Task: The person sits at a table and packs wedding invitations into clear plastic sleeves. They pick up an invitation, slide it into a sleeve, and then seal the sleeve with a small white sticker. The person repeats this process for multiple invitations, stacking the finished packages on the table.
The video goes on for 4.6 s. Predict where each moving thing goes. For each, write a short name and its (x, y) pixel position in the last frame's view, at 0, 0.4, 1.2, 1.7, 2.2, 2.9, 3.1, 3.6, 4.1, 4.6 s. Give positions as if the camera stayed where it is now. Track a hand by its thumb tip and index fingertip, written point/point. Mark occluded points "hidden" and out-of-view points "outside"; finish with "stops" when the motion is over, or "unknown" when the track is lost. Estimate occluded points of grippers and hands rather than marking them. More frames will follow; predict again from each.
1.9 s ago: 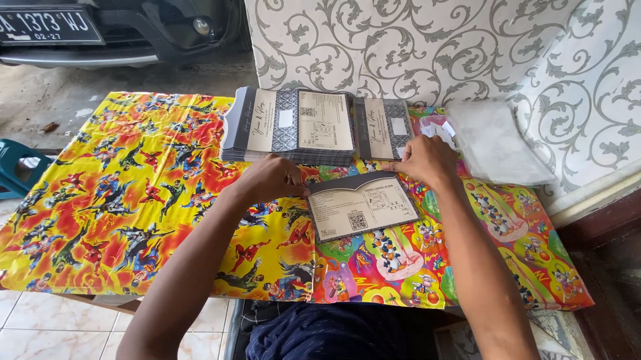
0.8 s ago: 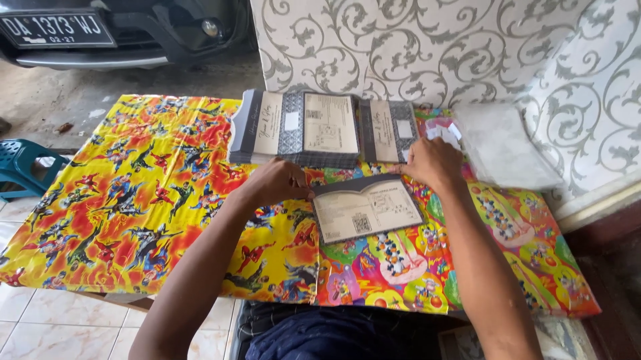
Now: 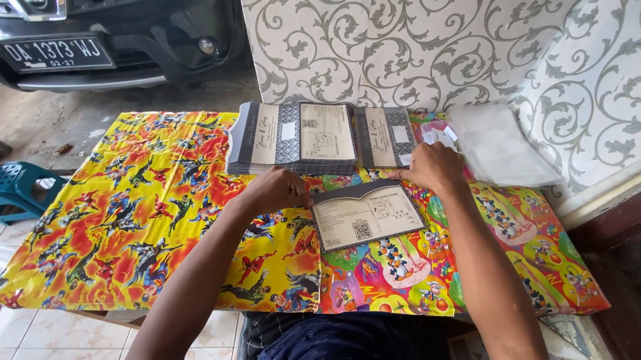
right hand: (393, 175)/(417, 180) (392, 174)/(417, 181) (394, 174)/(416, 182) (391, 171)/(408, 180) (312, 188)/(337, 198) (310, 192)/(336, 198) (318, 191)/(344, 195) (353, 177)/(379, 181) (393, 171)/(411, 179) (359, 179)/(366, 179)

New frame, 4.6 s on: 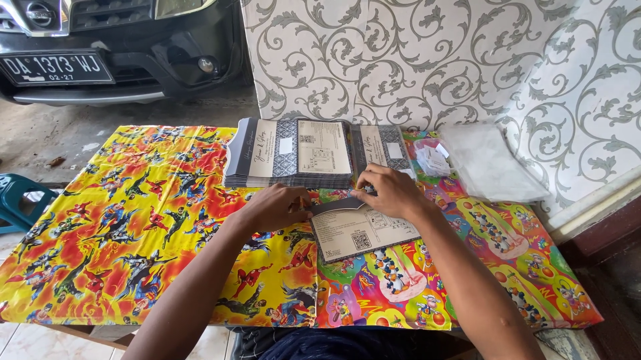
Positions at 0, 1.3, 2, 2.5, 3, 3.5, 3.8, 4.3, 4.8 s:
folded grey and cream wedding invitation: (364, 226) (362, 221) (344, 200) (343, 209) (344, 212) (341, 209) (340, 210) (344, 212) (349, 237)
left hand: (312, 215)/(310, 205) (312, 198)/(314, 192) (301, 226)/(301, 220) (303, 246)/(312, 230) (319, 221)/(317, 215) (324, 216)/(324, 212) (322, 214)/(323, 209) (322, 222)/(320, 220) (333, 259)/(321, 257)
right hand: (356, 194)/(362, 194) (342, 191)/(361, 189) (339, 217)/(354, 213) (335, 237)/(353, 223) (325, 228)/(351, 224) (322, 223)/(344, 223) (319, 225)/(342, 224) (318, 224)/(342, 227) (318, 254)/(338, 256)

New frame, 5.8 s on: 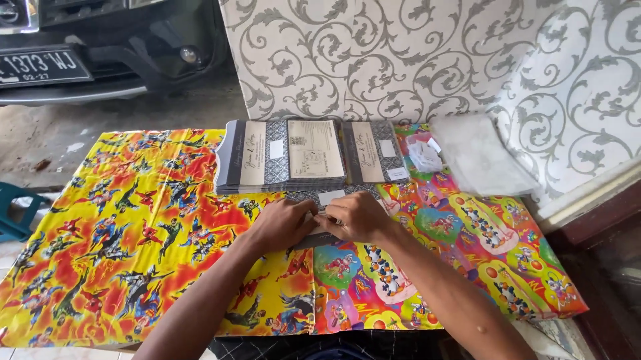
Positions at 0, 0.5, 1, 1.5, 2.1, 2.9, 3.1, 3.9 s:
left hand: (315, 220)/(315, 218) (315, 222)/(313, 219) (307, 226)/(301, 210) (308, 228)/(301, 208) stops
right hand: (316, 218)/(336, 223) (306, 244)/(334, 232) (297, 251)/(331, 234) (298, 252)/(332, 235) (299, 251)/(333, 234) (341, 245)/(358, 230) (372, 238)/(383, 225) (376, 203)/(393, 200)

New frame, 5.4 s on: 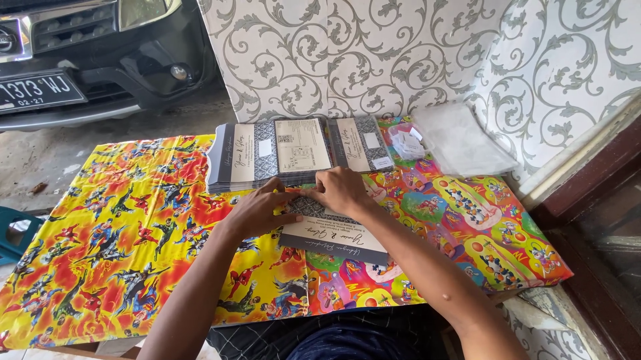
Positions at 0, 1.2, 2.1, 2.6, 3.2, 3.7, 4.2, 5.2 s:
folded grey and cream wedding invitation: (337, 222) (335, 227) (336, 227) (318, 223) (299, 183) (294, 188) (298, 195) (297, 197)
clear plastic sleeve: hidden hidden hidden hidden (459, 146) (462, 143) (457, 145) (332, 184)
left hand: (304, 221)/(300, 197) (302, 215)/(299, 196) (302, 214)/(299, 196) (308, 206)/(308, 185) (270, 173)/(281, 159) (279, 189)/(277, 171) (287, 195)/(275, 175) (332, 210)/(328, 154)
right hand: (299, 191)/(325, 196) (349, 204)/(363, 193) (378, 223)/(381, 204) (342, 183)/(344, 179) (447, 151)/(461, 139) (441, 163)/(455, 156) (447, 153)/(456, 156) (335, 194)/(339, 188)

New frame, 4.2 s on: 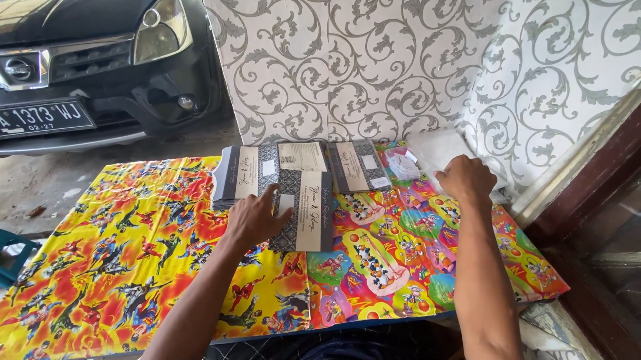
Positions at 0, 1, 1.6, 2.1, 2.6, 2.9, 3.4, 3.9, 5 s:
clear plastic sleeve: (451, 165) (335, 197) (329, 222) (323, 230) (325, 231) (326, 229) stops
left hand: (291, 210)/(279, 191) (334, 223)/(331, 169) (306, 230)/(316, 211) (318, 221)/(320, 198) (321, 225)/(318, 200) stops
right hand: (442, 172)/(450, 175) (337, 207)/(341, 201) (336, 246)/(336, 228) (320, 227)/(331, 235) (331, 234)/(339, 234) (332, 232)/(346, 230) (332, 235)/(350, 232) (342, 232)/(344, 222) (356, 220)/(354, 224)

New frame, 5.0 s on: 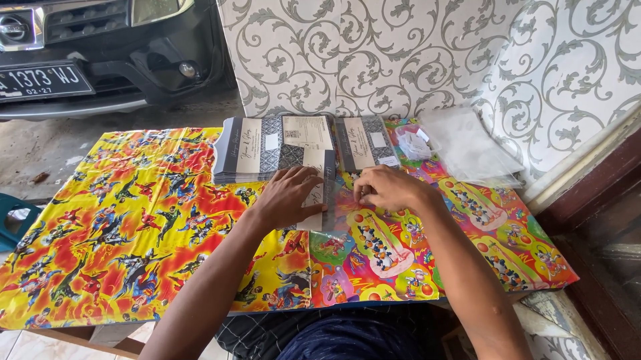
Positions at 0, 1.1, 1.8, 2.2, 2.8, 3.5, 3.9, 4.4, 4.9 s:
clear plastic sleeve: (335, 210) (332, 209) (332, 207) (331, 208) (332, 208) (333, 207) (334, 202) (338, 190) (329, 174)
left hand: (326, 206)/(323, 181) (321, 205)/(319, 182) (324, 205)/(319, 180) (327, 211)/(319, 182) (325, 212)/(320, 182) (329, 213)/(320, 184) (329, 212)/(321, 183) (327, 200)/(312, 176) (325, 180)/(307, 159)
right hand: (362, 200)/(360, 204) (359, 199)/(351, 199) (369, 197)/(367, 199) (356, 204)/(354, 199) (348, 216)/(346, 222) (360, 220)/(351, 219) (360, 219)/(356, 227) (373, 198)/(366, 202) (349, 187)/(354, 190)

